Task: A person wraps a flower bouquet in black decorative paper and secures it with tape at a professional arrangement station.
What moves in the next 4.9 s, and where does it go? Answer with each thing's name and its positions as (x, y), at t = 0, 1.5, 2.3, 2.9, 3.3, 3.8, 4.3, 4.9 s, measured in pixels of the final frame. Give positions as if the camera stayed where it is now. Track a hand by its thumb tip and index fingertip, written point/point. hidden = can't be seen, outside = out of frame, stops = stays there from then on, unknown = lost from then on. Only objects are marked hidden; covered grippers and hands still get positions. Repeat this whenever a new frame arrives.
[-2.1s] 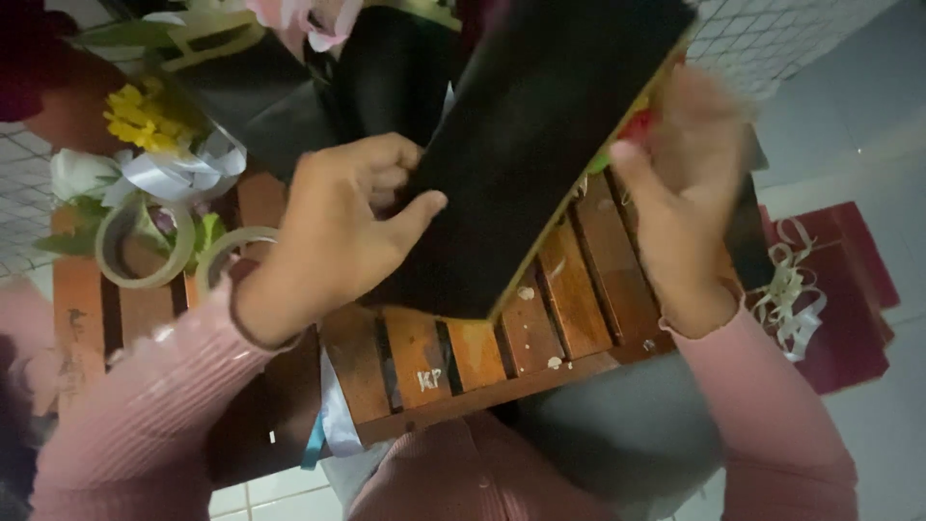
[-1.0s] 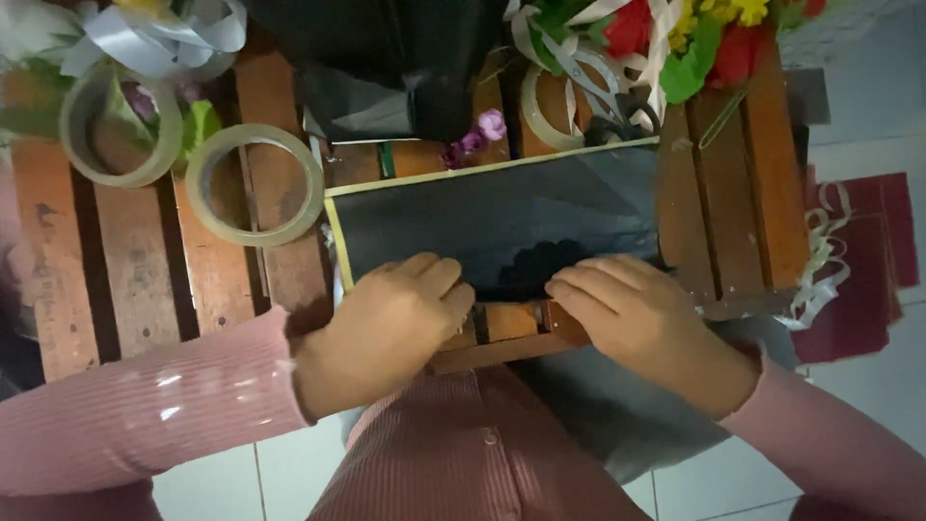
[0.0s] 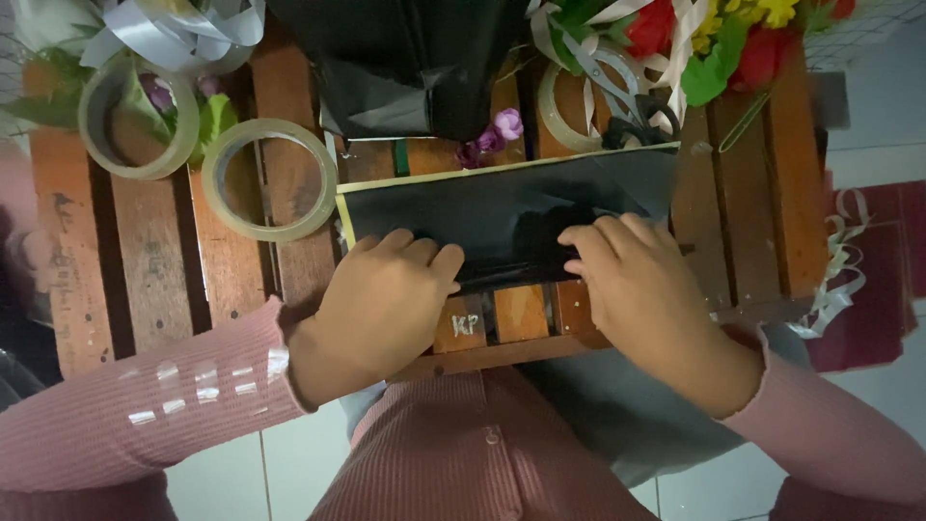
black wrapping sheet with gold edge: (506, 220) (459, 166) (401, 35) (416, 28) (413, 36) (411, 36) (393, 40) (406, 79)
pink lily bouquet in black wrap: (409, 58) (409, 58) (409, 58) (409, 58) (409, 58) (409, 58) outside outside
left hand: (445, 281)/(443, 268) (325, 101)/(329, 93) outside/(233, 8) (245, 4)/(240, 4) outside/(246, 9) outside/(252, 7) outside/(252, 16) outside
right hand: (571, 257)/(568, 246) (562, 106)/(548, 97) outside outside outside outside (411, 17)/outside (470, 95)/outside

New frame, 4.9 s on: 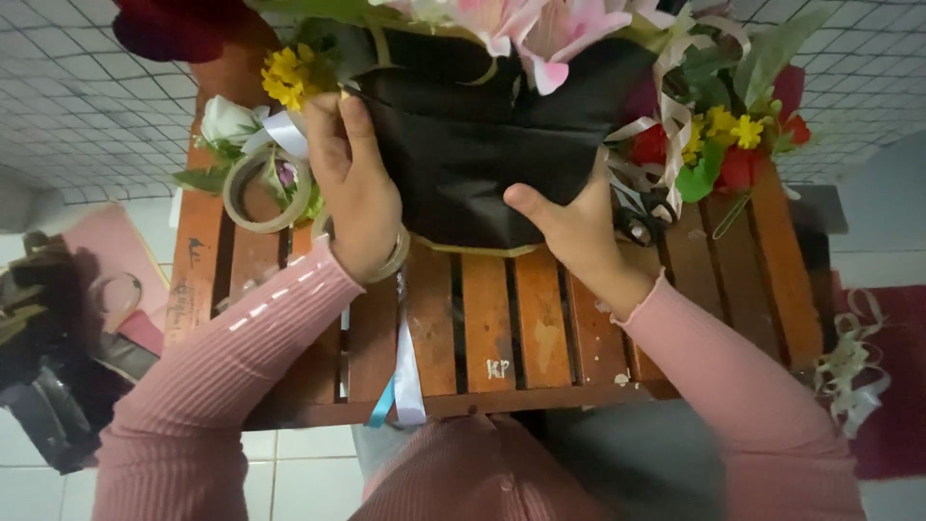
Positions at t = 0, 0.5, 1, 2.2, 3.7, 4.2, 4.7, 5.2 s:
black wrapping sheet with gold edge: (475, 177) (485, 190) (483, 180) (475, 169) (486, 199) (493, 199) (508, 186) (502, 182)
pink lily bouquet in black wrap: (492, 65) (502, 69) (505, 64) (531, 50) (494, 84) (510, 87) (506, 76) (488, 75)
left hand: (345, 105)/(362, 123) (338, 102)/(365, 113) (335, 97)/(361, 110) (292, 118)/(372, 88) (415, 141)/(416, 106) (486, 163)/(445, 121) (467, 150)/(433, 122) (455, 153)/(427, 116)
right hand: (516, 189)/(555, 126) (519, 183)/(549, 136) (543, 167)/(577, 112) (559, 152)/(586, 105) (510, 186)/(546, 130) (512, 181)/(557, 125) (612, 120)/(616, 89) (616, 115)/(625, 106)

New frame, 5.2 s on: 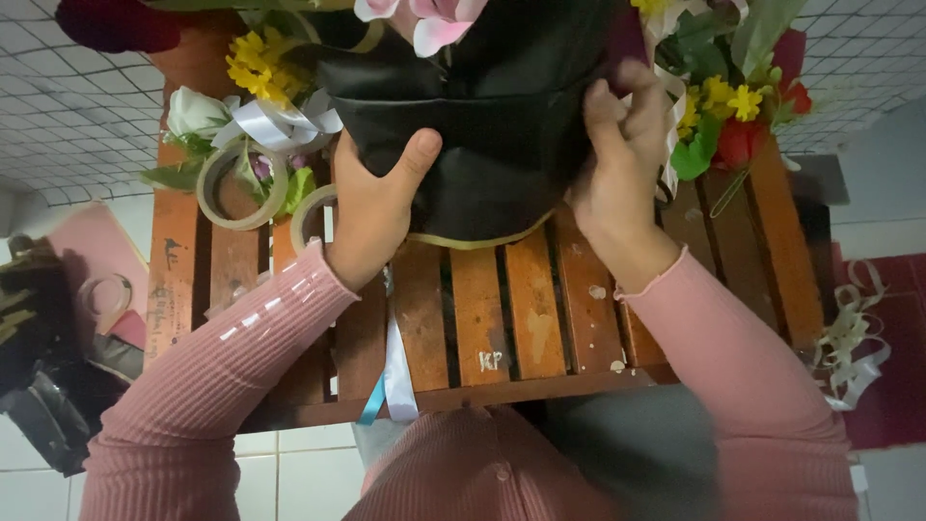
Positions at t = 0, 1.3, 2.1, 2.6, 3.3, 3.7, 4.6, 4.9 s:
black wrapping sheet with gold edge: (485, 166) (485, 187) (495, 205) (478, 174) (469, 175) (468, 179) stops
pink lily bouquet in black wrap: (463, 51) (475, 62) (484, 76) (459, 56) (486, 52) (485, 56) (489, 62) (489, 65)
left hand: (430, 138)/(402, 99) (437, 161)/(402, 110) (453, 192)/(420, 135) (456, 150)/(400, 100) (354, 109)/(377, 121) (351, 108)/(377, 129) (369, 111)/(386, 119) (393, 106)/(406, 86)
right hand: (604, 89)/(614, 80) (592, 98)/(584, 113) (586, 105)/(568, 84) (560, 124)/(552, 84) (514, 158)/(537, 107) (526, 168)/(537, 112) (498, 165)/(537, 95) (495, 175)/(533, 103)

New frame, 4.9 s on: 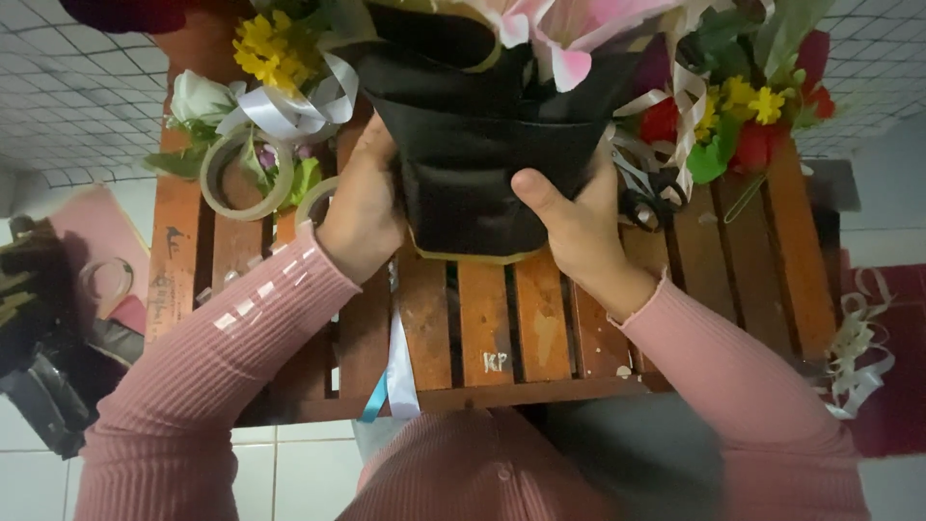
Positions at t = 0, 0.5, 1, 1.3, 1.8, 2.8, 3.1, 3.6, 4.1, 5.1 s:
black wrapping sheet with gold edge: (477, 185) (478, 193) (497, 163) (506, 167) (503, 162) (467, 133) (486, 154) (503, 135) (440, 135) (353, 154)
pink lily bouquet in black wrap: (506, 61) (506, 68) (539, 45) (544, 48) (538, 49) (483, 30) (503, 61) (526, 45) outside outside
small strip of clear tape: hidden hidden hidden hidden hidden hidden hidden (323, 220) (480, 250) (454, 125)
left hand: (405, 101)/(418, 80) (416, 114)/(412, 104) (406, 112)/(422, 131) (524, 187)/(465, 94) (513, 195)/(483, 101) (465, 155)/(469, 103) (459, 163)/(452, 118) (398, 213)/(410, 172) (409, 165)/(429, 152) (375, 188)/(403, 156)
right hand: (509, 176)/(550, 102) (513, 182)/(549, 110) (533, 157)/(575, 93) (527, 153)/(571, 100) (528, 141)/(552, 99) (593, 136)/(616, 84) (341, 257)/(301, 232) (332, 214)/(337, 224) (500, 246)/(495, 258) (453, 133)/(475, 137)

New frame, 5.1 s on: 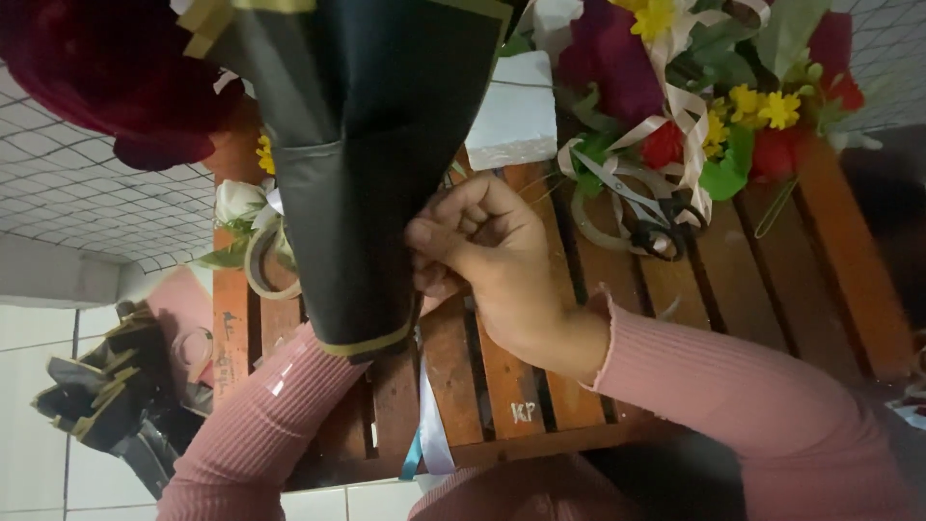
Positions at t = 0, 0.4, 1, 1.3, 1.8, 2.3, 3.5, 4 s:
black wrapping sheet with gold edge: (352, 239) (354, 239) (420, 212) (479, 226) (473, 217) (471, 231) (459, 252) (455, 261)
pink lily bouquet in black wrap: (369, 80) (371, 86) (417, 60) (478, 86) (496, 87) (496, 97) (467, 116) (445, 127)
left hand: (387, 254)/(412, 217) (390, 231)/(418, 188) (392, 229)/(419, 183) (477, 251)/(439, 170) (397, 179)/(390, 178) (376, 190)/(350, 175) (323, 181)/(350, 185) (299, 187)/(349, 180)
right hand: (416, 231)/(440, 227) (417, 210)/(459, 194) (469, 193)/(467, 164) (481, 229)/(509, 171) (520, 211)/(534, 161) (540, 220)/(540, 164) (523, 240)/(510, 181) (511, 259)/(498, 210)

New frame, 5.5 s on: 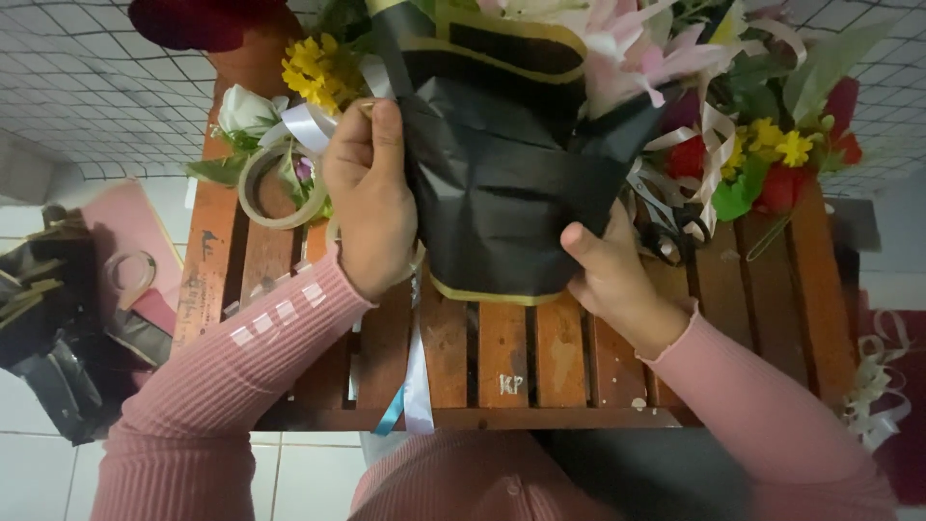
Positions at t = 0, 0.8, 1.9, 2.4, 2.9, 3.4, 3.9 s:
black wrapping sheet with gold edge: (503, 214) (506, 218) (546, 193) (553, 201) (496, 138) (532, 174) (502, 213)
pink lily bouquet in black wrap: (535, 80) (545, 88) (604, 69) (608, 81) (558, 40) (582, 56) (629, 33)
left hand: (383, 105)/(405, 126) (425, 116)/(436, 118) (523, 187)/(499, 137) (543, 223)/(523, 166) (508, 179)/(447, 105) (520, 246)/(473, 199) (509, 268)/(490, 212)
right hand: (576, 234)/(558, 161) (532, 236)/(556, 171) (562, 220)/(570, 152) (576, 243)/(558, 181) (636, 141)/(700, 86) (604, 104)/(637, 101) (504, 231)/(476, 113)

